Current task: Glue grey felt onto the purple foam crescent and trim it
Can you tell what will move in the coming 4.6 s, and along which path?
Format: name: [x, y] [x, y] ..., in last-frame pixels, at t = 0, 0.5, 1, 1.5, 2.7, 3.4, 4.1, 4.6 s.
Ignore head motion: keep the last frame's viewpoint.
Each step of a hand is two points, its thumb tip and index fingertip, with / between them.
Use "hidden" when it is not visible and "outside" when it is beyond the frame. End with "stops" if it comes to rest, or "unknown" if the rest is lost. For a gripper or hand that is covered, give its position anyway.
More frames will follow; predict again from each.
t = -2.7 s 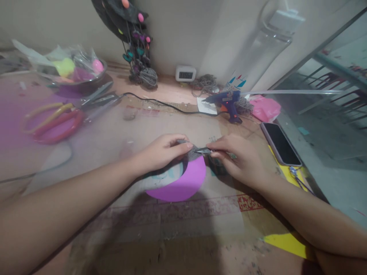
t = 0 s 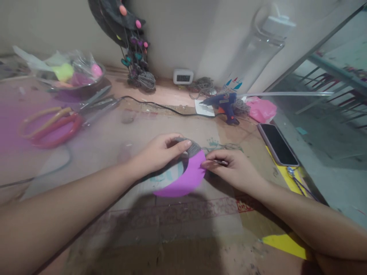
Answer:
left hand: [192, 143]/[185, 154] [193, 151]/[185, 162] [195, 153]/[188, 160] [195, 156]/[184, 163] [192, 145]/[186, 155] [194, 144]/[187, 152] [194, 145]/[188, 150] [195, 148]/[187, 152]
right hand: [202, 164]/[204, 170] [201, 161]/[205, 170] [199, 164]/[203, 172] [200, 161]/[203, 169] [200, 160]/[208, 171] [208, 165]/[208, 165] [206, 161]/[211, 164] [201, 163]/[199, 163]

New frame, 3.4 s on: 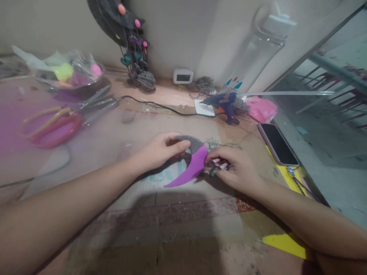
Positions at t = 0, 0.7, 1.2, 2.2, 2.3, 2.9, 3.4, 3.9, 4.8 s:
purple foam crescent with grey covering: [197, 160] [193, 163] [192, 165] [207, 153] [205, 156] [201, 159] [201, 160] [202, 164] [204, 171]
small metal thread snips: [219, 163] [218, 164] [216, 162] [219, 179] [222, 168] [222, 157] [222, 154] [220, 154] [202, 159]
left hand: [194, 144]/[187, 152] [194, 145]/[188, 150] [195, 147]/[187, 151] [191, 147]/[184, 156] [191, 147]/[184, 155] [189, 143]/[182, 158] [190, 144]/[184, 156] [191, 144]/[184, 153] [190, 148]/[182, 157]
right hand: [208, 165]/[208, 164] [206, 161]/[211, 164] [201, 162]/[199, 163] [209, 165]/[208, 161] [214, 156]/[210, 151] [214, 155]/[208, 156] [213, 155]/[208, 156] [212, 156]/[206, 159] [205, 163]/[200, 153]

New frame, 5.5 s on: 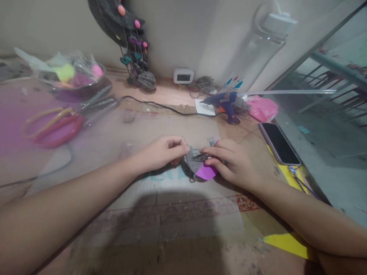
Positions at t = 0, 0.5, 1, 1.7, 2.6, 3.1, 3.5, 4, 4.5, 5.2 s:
purple foam crescent with grey covering: [202, 171] [205, 173] [203, 173] [208, 151] [204, 162] [197, 168] [196, 166] [189, 167] [188, 168] [186, 169]
small metal thread snips: [203, 157] [201, 157] [201, 158] [214, 166] [221, 143] [216, 153] [216, 155] [211, 159] [210, 162] [211, 149]
left hand: [190, 149]/[183, 157] [192, 152]/[184, 158] [191, 152]/[183, 159] [187, 140]/[180, 147] [195, 151]/[193, 151] [195, 152]/[190, 155] [193, 147]/[192, 151] [195, 152]/[194, 152] [193, 152]/[191, 158] [194, 154]/[178, 161]
right hand: [205, 161]/[200, 153] [204, 161]/[200, 152] [204, 162]/[201, 153] [208, 163]/[209, 155] [214, 148]/[208, 149] [201, 159]/[203, 163] [202, 159]/[203, 163] [200, 161]/[205, 167] [198, 165]/[202, 169] [215, 151]/[209, 141]

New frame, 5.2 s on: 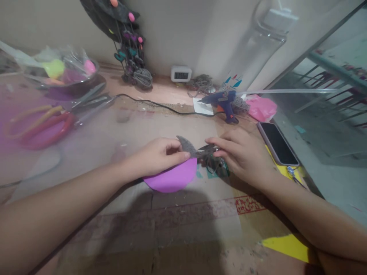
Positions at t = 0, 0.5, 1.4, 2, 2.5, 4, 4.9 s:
right hand: [214, 152]/[207, 141] [209, 156]/[204, 147] [207, 158]/[201, 150] [209, 157]/[202, 151] [208, 158]/[202, 150] [209, 157]/[205, 151] [211, 156]/[205, 148]

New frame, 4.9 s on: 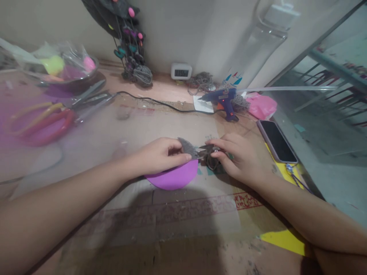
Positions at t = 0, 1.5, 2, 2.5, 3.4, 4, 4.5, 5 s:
purple foam crescent with grey covering: [185, 170] [184, 173] [184, 172] [183, 172] [192, 171] [193, 169] [196, 163] [191, 170]
small metal thread snips: [209, 150] [209, 150] [206, 153] [205, 155] [202, 152] [210, 145] [217, 164] [215, 169]
left hand: [193, 157]/[175, 163] [190, 157]/[175, 164] [189, 155]/[175, 163] [189, 155]/[174, 164] [193, 153]/[190, 157] [187, 153]/[185, 146] [191, 143]/[188, 141] [194, 151]/[190, 156]
right hand: [211, 153]/[206, 146] [212, 152]/[205, 147] [210, 155]/[204, 150] [209, 156]/[203, 150] [204, 156]/[202, 146] [211, 149]/[206, 141] [204, 161]/[204, 163] [199, 166]/[202, 171]

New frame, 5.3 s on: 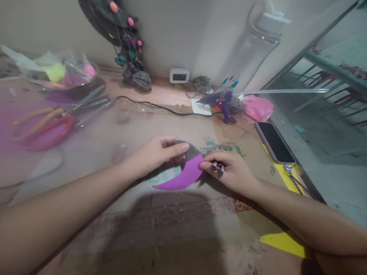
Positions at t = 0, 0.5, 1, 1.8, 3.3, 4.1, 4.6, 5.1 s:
purple foam crescent with grey covering: [192, 167] [192, 166] [185, 169] [185, 173] stops
small metal thread snips: [217, 168] [210, 173] [207, 152] [202, 157] stops
left hand: [191, 147]/[185, 156] [191, 145]/[185, 152] [190, 150]/[184, 161] [191, 154]/[187, 162] stops
right hand: [199, 165]/[202, 170] [198, 166]/[201, 169] [212, 155]/[205, 148] [205, 161]/[201, 152] stops

